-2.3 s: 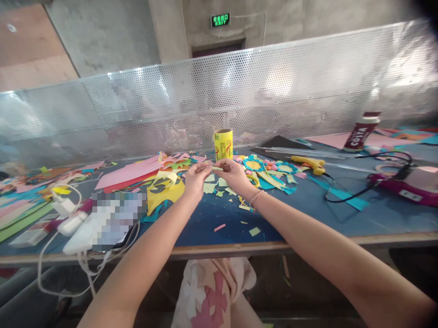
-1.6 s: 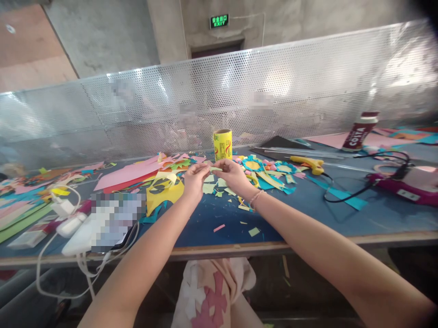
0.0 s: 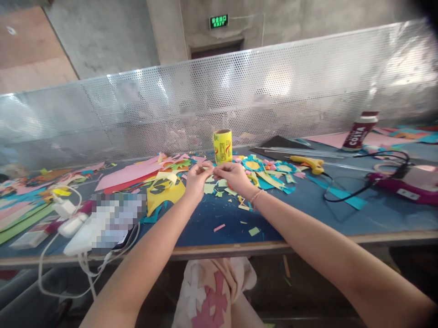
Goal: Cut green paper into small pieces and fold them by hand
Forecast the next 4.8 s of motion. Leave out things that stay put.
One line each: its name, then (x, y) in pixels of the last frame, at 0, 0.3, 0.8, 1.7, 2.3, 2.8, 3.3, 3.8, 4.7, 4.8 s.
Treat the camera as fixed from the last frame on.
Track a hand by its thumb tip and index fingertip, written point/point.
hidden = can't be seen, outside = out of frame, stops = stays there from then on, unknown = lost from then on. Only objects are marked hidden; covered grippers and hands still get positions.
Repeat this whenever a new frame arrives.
red-handled scissors: hidden hidden hidden hidden (232, 186) (232, 186) (231, 177) (226, 163) (232, 158) (232, 158)
left hand: (216, 168)/(210, 166) (213, 167)/(207, 166) (210, 164)/(208, 163) (206, 165)/(208, 160) (210, 171)/(208, 165) (210, 169)/(210, 171) (204, 165)/(203, 170) (213, 169)/(210, 173) (209, 166)/(208, 167) (210, 167)/(208, 167)
right hand: (212, 170)/(213, 173) (212, 170)/(214, 172) (214, 167)/(215, 172) (214, 168)/(215, 172) (216, 166)/(219, 170) (218, 162)/(220, 171) (233, 183)/(238, 180) (212, 171)/(220, 170) (216, 170)/(226, 167) (216, 170)/(226, 167)

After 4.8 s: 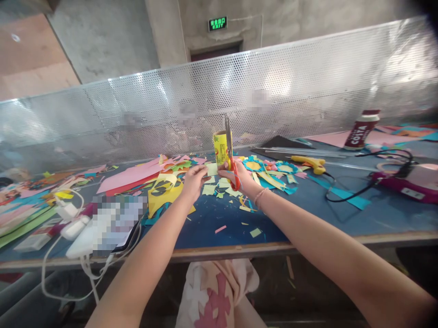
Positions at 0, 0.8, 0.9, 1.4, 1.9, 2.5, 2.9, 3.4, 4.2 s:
small light green paper piece: (211, 169) (201, 165) (198, 164) (196, 163) (197, 162) (195, 162) (194, 161) (199, 164) (198, 164)
red-handled scissors: (232, 159) (228, 163) (225, 168) (216, 177) stops
left hand: (210, 168)/(208, 168) (204, 164)/(202, 166) (199, 162)/(198, 163) (198, 161)/(196, 161) (198, 162)/(197, 163) (196, 161)/(196, 164) (196, 162)/(195, 168) (201, 163)/(200, 167) (200, 163)/(200, 168)
right hand: (217, 171)/(227, 168) (215, 167)/(224, 170) (213, 170)/(222, 173) (207, 179)/(216, 183) (207, 179)/(214, 183) (205, 180)/(216, 185) (204, 179)/(218, 186) (207, 176)/(220, 184) (207, 176)/(218, 183)

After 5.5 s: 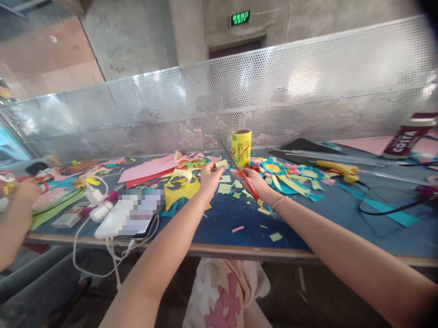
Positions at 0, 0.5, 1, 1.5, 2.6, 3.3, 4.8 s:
small light green paper piece: (222, 164) (231, 172) (232, 169) (224, 165) (220, 164) (218, 161) (215, 162)
red-handled scissors: (239, 170) (248, 160) (249, 161) (250, 161) (243, 169) (241, 172) (241, 174)
left hand: (224, 166)/(222, 168) (233, 175)/(230, 169) (230, 169)/(227, 167) (226, 169)/(222, 163) (222, 165)/(217, 160) (217, 161)/(214, 160) (221, 161)/(216, 164)
right hand: (229, 171)/(239, 179) (234, 167)/(241, 166) unknown

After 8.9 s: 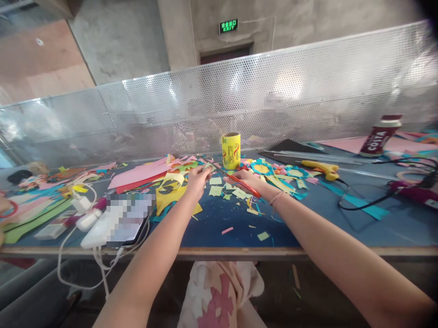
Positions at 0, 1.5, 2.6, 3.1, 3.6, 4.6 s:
red-handled scissors: (232, 178) (232, 178) (241, 187) (241, 187) hidden hidden
right hand: (222, 180)/(239, 185) (223, 180)/(236, 186) (229, 169)/(230, 173) unknown

